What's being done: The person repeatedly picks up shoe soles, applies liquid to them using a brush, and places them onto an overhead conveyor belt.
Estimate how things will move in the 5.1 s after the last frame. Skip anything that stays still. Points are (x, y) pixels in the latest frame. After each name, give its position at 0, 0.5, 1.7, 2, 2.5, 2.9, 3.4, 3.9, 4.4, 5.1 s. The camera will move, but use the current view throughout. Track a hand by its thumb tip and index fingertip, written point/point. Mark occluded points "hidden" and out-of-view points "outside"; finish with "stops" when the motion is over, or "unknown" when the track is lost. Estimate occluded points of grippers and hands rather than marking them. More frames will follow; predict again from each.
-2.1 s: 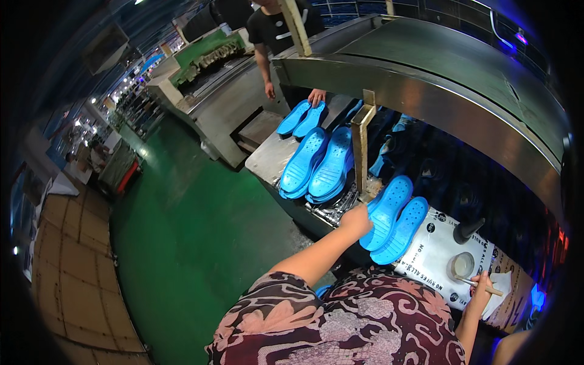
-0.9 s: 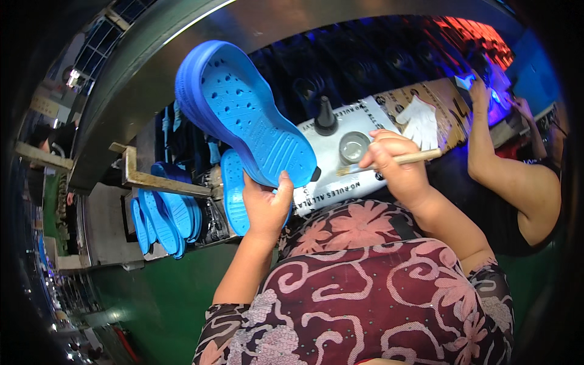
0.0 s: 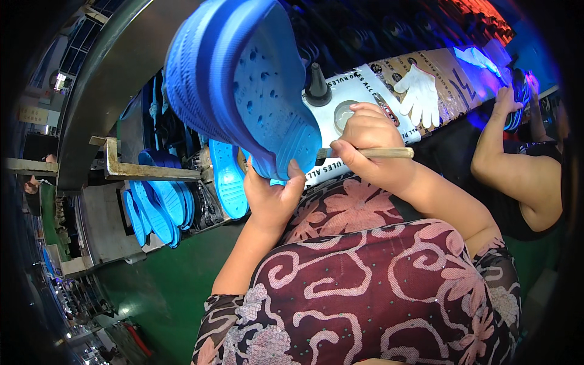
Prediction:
blue shoe sole: (246, 89) (242, 94) (243, 99) (227, 65) hidden hidden hidden hidden hidden hidden
blue shoe sole: (245, 157) (245, 157) (245, 157) (245, 157) (245, 157) (245, 157) (245, 157) (245, 157) (255, 153) (229, 100)
wooden-handled brush: (365, 152) (371, 157) (379, 149) (418, 136) (440, 140) (435, 141) (414, 126) (363, 115) (389, 105) (368, 148)
left hand: (295, 162)/(274, 142) (293, 164)/(274, 148) (297, 157)/(277, 145) (270, 135)/(231, 103) unknown
right hand: (338, 147)/(347, 154) (341, 154)/(351, 158) (349, 142)/(356, 147) (391, 119)/(390, 134) (428, 124)/(424, 135) (425, 127)/(419, 138) (401, 115)/(394, 125) (351, 113)/(356, 119) (371, 97)/(370, 108) (338, 142)/(344, 151)

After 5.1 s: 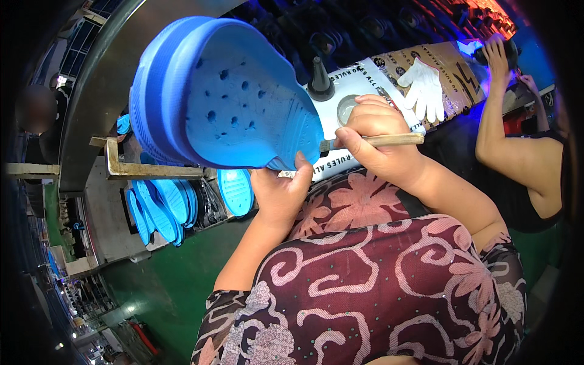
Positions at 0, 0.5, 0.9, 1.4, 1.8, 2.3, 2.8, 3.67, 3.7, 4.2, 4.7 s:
blue shoe sole: (228, 96) (222, 98) (222, 104) (225, 131) (309, 134) (276, 72) hidden hidden hidden hidden hidden
blue shoe sole: (235, 190) (235, 190) (235, 190) hidden hidden hidden hidden (229, 169) (228, 172) (233, 126) (244, 92)
wooden-handled brush: (372, 141) (368, 141) (367, 152) (372, 152) (398, 140) (423, 127) (443, 128) (399, 129) (398, 130) (410, 117) (373, 148)
left hand: (300, 158)/(273, 136) (300, 156)/(286, 143) (301, 159)/(290, 146) (304, 157)/(301, 151) (310, 150)/(298, 138) (293, 169)/(290, 115) unknown
right hand: (341, 135)/(347, 145) (339, 135)/(347, 142) (337, 150)/(347, 151) (336, 149)/(352, 153) (342, 144)/(355, 148) (398, 109)/(399, 127) (430, 111)/(425, 124) (384, 116)/(378, 132) (383, 117)/(377, 133) (396, 99)/(388, 119) (342, 141)/(351, 150)

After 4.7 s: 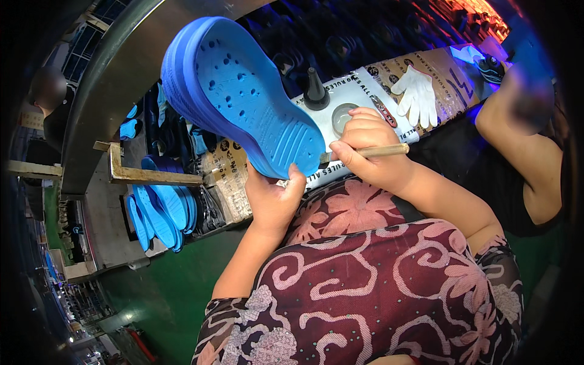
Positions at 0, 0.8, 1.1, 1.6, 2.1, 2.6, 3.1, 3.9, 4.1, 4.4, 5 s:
blue shoe sole: (242, 100) (242, 104) (238, 106) (239, 110) (245, 100) (467, 45) hidden hidden hidden hidden hidden
blue shoe sole: (173, 201) (173, 201) (173, 201) (173, 201) (173, 201) (173, 201) (173, 201) (173, 201) (173, 201) (171, 189) (214, 213)
blue shoe sole: (157, 217) (157, 217) (157, 217) (157, 217) (157, 217) (157, 217) (157, 217) (157, 217) (154, 211) (154, 200) (213, 247)
stack of blue shoe soles: (187, 204) (187, 204) (187, 204) (187, 204) (187, 204) (187, 204) (187, 204) (187, 204) (187, 204) (180, 193) (223, 214)
stack of blue shoe soles: (168, 224) (168, 224) (168, 224) (168, 224) (168, 224) (168, 224) (168, 224) (168, 224) (165, 215) (165, 204) (220, 243)
wooden-handled brush: (364, 152) (361, 159) (363, 158) (370, 157) (383, 145) (433, 143) (438, 140) (233, 154) (195, 187) (191, 191) (226, 192)
left hand: (294, 166)/(270, 142) (296, 168)/(268, 146) (298, 167)/(273, 147) (299, 164)/(273, 148) (296, 159)/(270, 140) (420, 107)/(396, 72) (457, 6)/(449, 5) (163, 235)/(160, 240) (166, 217)/(165, 219) (162, 205)/(161, 209) (238, 250)/(234, 244)
right hand: (334, 146)/(344, 155) (333, 159)/(343, 159) (335, 155)/(346, 157) (339, 153)/(351, 159) (352, 135)/(363, 144) (406, 127)/(409, 142) (427, 125)/(423, 137) (228, 163)/(220, 163) (195, 198)/(185, 183) (189, 205)/(198, 178) (228, 203)/(221, 193)

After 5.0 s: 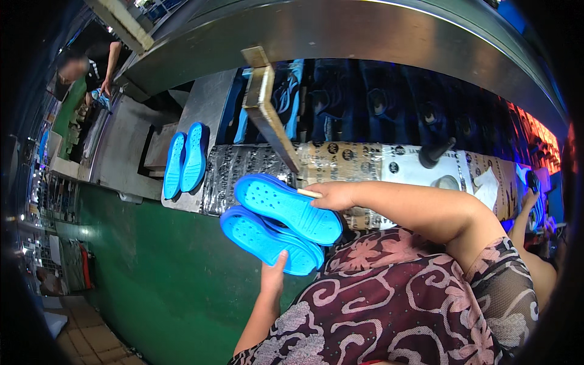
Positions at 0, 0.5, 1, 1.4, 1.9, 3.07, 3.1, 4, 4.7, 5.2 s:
blue shoe sole: (288, 208) (365, 182) (365, 182) (365, 182) (364, 186) (368, 119) (368, 120) (348, 127) (320, 152) (339, 91)
blue shoe sole: (269, 241) (327, 205) (344, 162) stops
stack of blue shoe soles: (292, 212) (372, 189) stops
stack of blue shoe soles: (272, 239) (326, 209) (333, 184) stops
wooden-handled brush: (311, 193) (400, 178) (476, 205) (467, 199) (468, 194) (466, 218) (467, 218) (468, 222) (468, 221) (478, 215)
left hand: (285, 253)/(278, 244) (321, 222)/(310, 205) (338, 196)/(333, 184) (336, 205)/(330, 197) (357, 210)/(355, 199) (419, 205)/(417, 187) (418, 204)/(417, 187) (415, 207)/(416, 187) (418, 208)/(417, 193) (424, 191)/(422, 170)
right hand: (310, 206)/(301, 191) (400, 186)/(391, 176) (486, 193)/(468, 198) (465, 188)/(457, 194) (462, 185)/(458, 190) (457, 209)/(454, 213) (458, 209)/(455, 213) (456, 213)/(454, 216) (458, 211)/(456, 218) (469, 204)/(467, 210)

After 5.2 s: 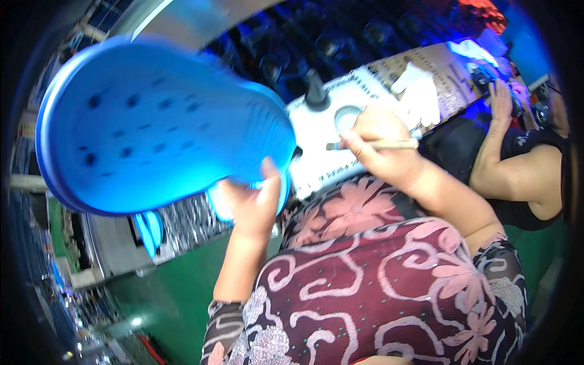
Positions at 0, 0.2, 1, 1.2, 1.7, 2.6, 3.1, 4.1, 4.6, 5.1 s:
blue shoe sole: (164, 128) (225, 118) hidden hidden hidden hidden hidden hidden hidden hidden
blue shoe sole: (216, 171) (216, 171) (216, 171) (216, 171) (214, 173) (232, 111) (231, 107) (227, 109) (228, 113) (221, 101)
wooden-handled brush: (372, 145) (396, 142) (421, 140) (406, 138) (385, 139) (388, 154) (378, 157) (366, 171) (381, 165) (403, 144)
left hand: (270, 163)/(252, 146) (280, 185)/(263, 128) (294, 66)/(294, 64) (203, 175)/(198, 172) (212, 204)/(208, 200) (286, 166)/(261, 147) (292, 174)/(272, 156) (299, 173)/(279, 159) (301, 172)/(281, 162) (295, 166)/(274, 153)
right hand: (345, 140)/(352, 147) (376, 131)/(381, 141) (411, 128)/(407, 138) (397, 127)/(392, 139) (372, 129)/(368, 143) (365, 140)/(364, 156) (350, 152)/(356, 159) (341, 169)/(349, 171) (349, 163)/(358, 168) (380, 131)/(381, 143)

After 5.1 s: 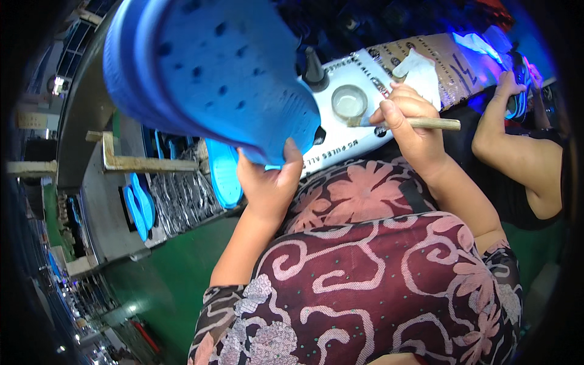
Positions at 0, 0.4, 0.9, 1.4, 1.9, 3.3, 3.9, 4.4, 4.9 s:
blue shoe sole: (217, 80) (304, 98) hidden hidden hidden hidden hidden hidden hidden
wooden-handled brush: (405, 122) (430, 129) (460, 125) hidden hidden hidden hidden outside hidden
left hand: (291, 142)/(269, 127) (355, 151)/(343, 86) unknown
right hand: (381, 107)/(381, 121) (431, 112)/(413, 125) (468, 114)/(448, 120) unknown

